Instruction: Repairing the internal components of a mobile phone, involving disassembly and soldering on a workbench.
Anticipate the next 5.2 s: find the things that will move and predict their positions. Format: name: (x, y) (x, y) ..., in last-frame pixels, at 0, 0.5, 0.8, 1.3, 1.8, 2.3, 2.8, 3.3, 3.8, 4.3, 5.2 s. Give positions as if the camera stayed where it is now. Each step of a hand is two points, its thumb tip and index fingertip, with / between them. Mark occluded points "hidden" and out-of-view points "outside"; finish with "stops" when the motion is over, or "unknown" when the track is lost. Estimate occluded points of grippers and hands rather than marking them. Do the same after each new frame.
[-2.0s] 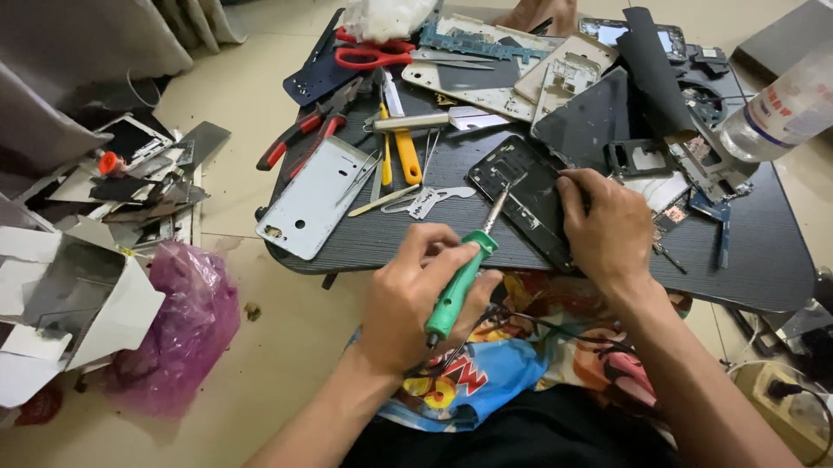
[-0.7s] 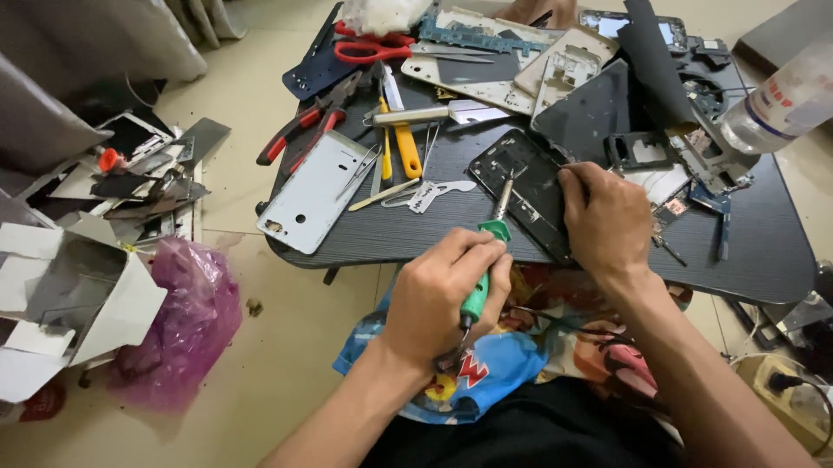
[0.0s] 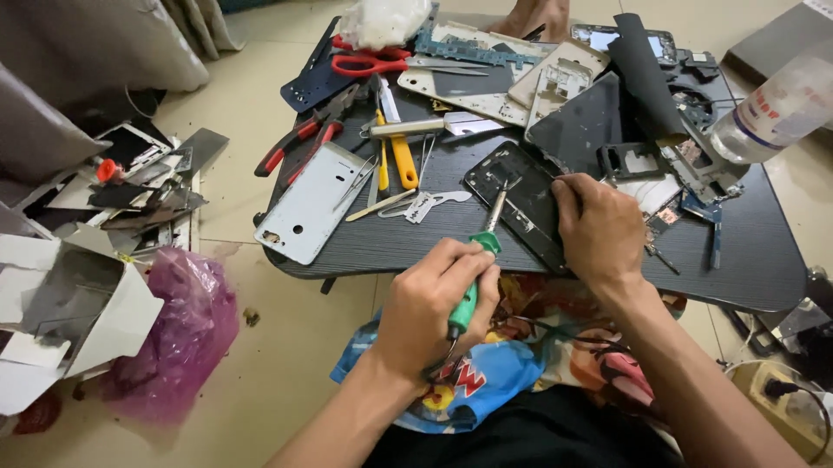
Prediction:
green soldering iron: (480, 255) (466, 249) (472, 252) (469, 253) (460, 251) (471, 261) (471, 249) (463, 244) (461, 254) stops
left hand: (494, 268)/(494, 265) (479, 252)/(478, 253) (484, 261)/(484, 259) (481, 257)/(480, 258) (470, 259)/(472, 259) (483, 271)/(483, 270) (481, 256)/(480, 255) (474, 251)/(476, 252) (471, 263)/(471, 263) (476, 267)/(472, 263) (478, 269)/(479, 266)

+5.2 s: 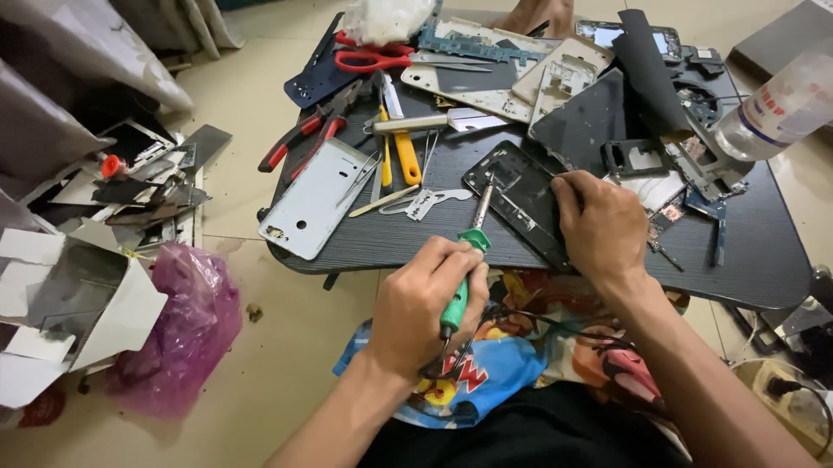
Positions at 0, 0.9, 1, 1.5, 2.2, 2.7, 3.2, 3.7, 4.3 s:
green soldering iron: (469, 255) (473, 256) (473, 255) (461, 246) (462, 245) (460, 243) (429, 229) (450, 249) (447, 254)
black phone frame: (525, 203) (525, 204) (525, 204) (522, 205) (523, 204) (525, 203) (536, 194) (558, 146) (551, 153)
left hand: (480, 267)/(481, 264) (483, 270)/(482, 265) (484, 267)/(481, 266) (471, 258)/(471, 258) (470, 258)/(472, 257) (469, 254)/(473, 253) (433, 232)/(434, 227) (462, 253)/(458, 247) (455, 266)/(456, 261)
right hand: (558, 183)/(558, 183) (558, 184)/(559, 184) (559, 183)/(558, 185) (554, 186)/(554, 187) (557, 184)/(557, 185) (559, 182)/(558, 186) (571, 177)/(575, 153) (566, 152)/(586, 151) (578, 156)/(583, 161)

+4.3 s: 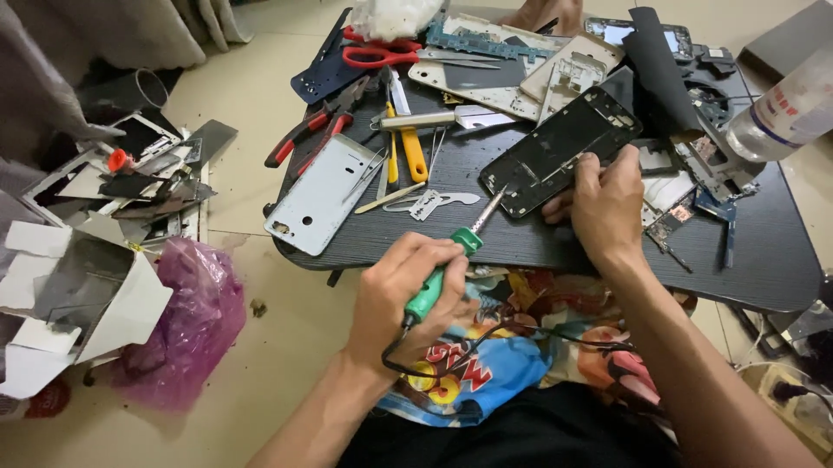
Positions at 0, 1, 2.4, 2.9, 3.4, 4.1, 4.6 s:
green soldering iron: (456, 252) (454, 249) (429, 199) (433, 180) (427, 187) (413, 188) (416, 198)
black phone frame: (560, 152) (555, 154) (560, 151) (581, 155) (581, 164) (576, 168) (574, 170)
left hand: (464, 264)/(465, 259) (460, 265)/(463, 252) (452, 179)/(434, 189) (431, 147)/(439, 171) (411, 154)/(426, 179) (389, 152)/(410, 176) (408, 163)/(423, 190)
right hand: (588, 155)/(593, 160) (578, 157)/(591, 171) (589, 160)/(597, 158) (630, 143)/(622, 155) (626, 156)/(621, 170) (626, 158)/(663, 134) (625, 159)/(661, 135)

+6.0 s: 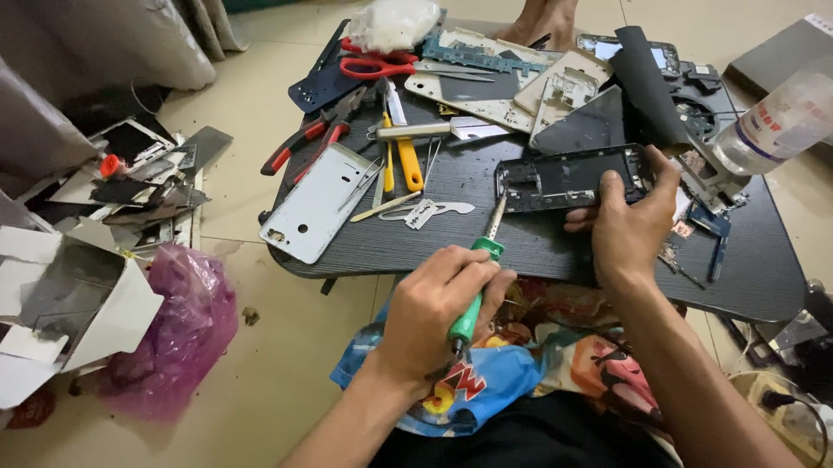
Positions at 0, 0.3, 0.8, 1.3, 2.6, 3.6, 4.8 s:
green soldering iron: (482, 264) (480, 263) (482, 264) (485, 266) (476, 267) (431, 247) (496, 274)
black phone frame: (573, 179) (572, 179) (574, 177) (569, 179) (568, 181) (527, 148) (499, 180)
left hand: (505, 273)/(496, 269) (503, 272)/(495, 268) (504, 276)/(496, 273) (506, 277)/(498, 273) (504, 280)/(490, 275) (442, 238)/(432, 228) (515, 283)/(509, 276)
right hand: (609, 178)/(645, 149) (608, 178)/(644, 151) (610, 176)/(645, 150) (608, 178)/(643, 149) (615, 174)/(648, 153) (566, 180)/(577, 157) (565, 182)/(551, 174)

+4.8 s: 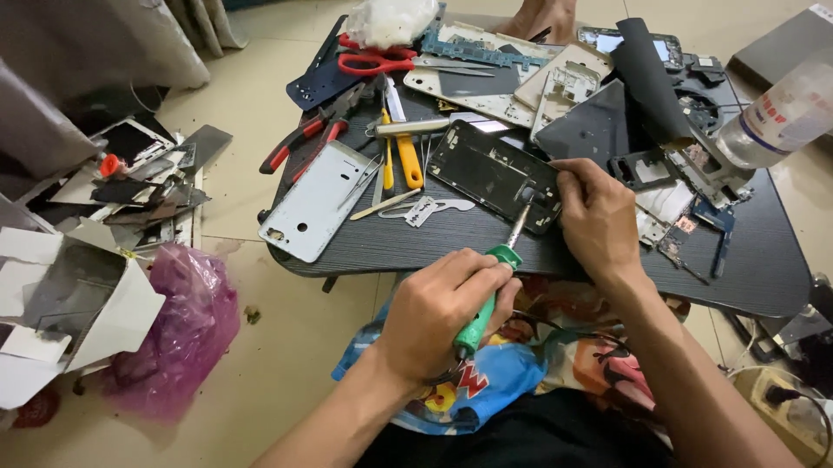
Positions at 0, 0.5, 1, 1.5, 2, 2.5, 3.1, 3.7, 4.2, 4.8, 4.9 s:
green soldering iron: (496, 272) (498, 269) (511, 276) (494, 270) (487, 266) (479, 272) (494, 283) (499, 284) (492, 286) (483, 285) (484, 285)
left hand: (515, 281)/(509, 274) (508, 279)/(506, 272) (521, 285)/(518, 283) (504, 279)/(502, 272) (498, 278)/(495, 275) (486, 280)/(487, 272) (503, 298)/(503, 285) (506, 298)/(510, 290) (499, 304)/(503, 292) (490, 300)/(491, 290) (492, 300)/(493, 291)

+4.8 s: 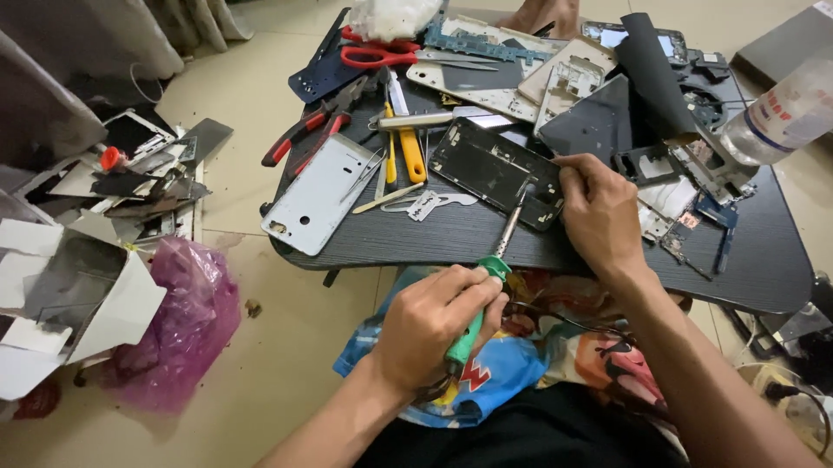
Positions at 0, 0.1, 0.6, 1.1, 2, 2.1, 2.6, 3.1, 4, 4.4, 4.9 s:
green soldering iron: (488, 279) (489, 280) (493, 269) (486, 268) (489, 267) (494, 260) (504, 265) (506, 271) (509, 274) (518, 274) (506, 264)
left hand: (495, 295)/(496, 284) (497, 294)/(498, 285) (508, 283)/(503, 277) (491, 283)/(493, 272) (493, 282)/(495, 272) (500, 272)/(501, 263) (511, 277)/(513, 268) (516, 286)/(515, 277) (523, 292)/(522, 278) (532, 294)/(532, 282) (512, 278)/(517, 269)

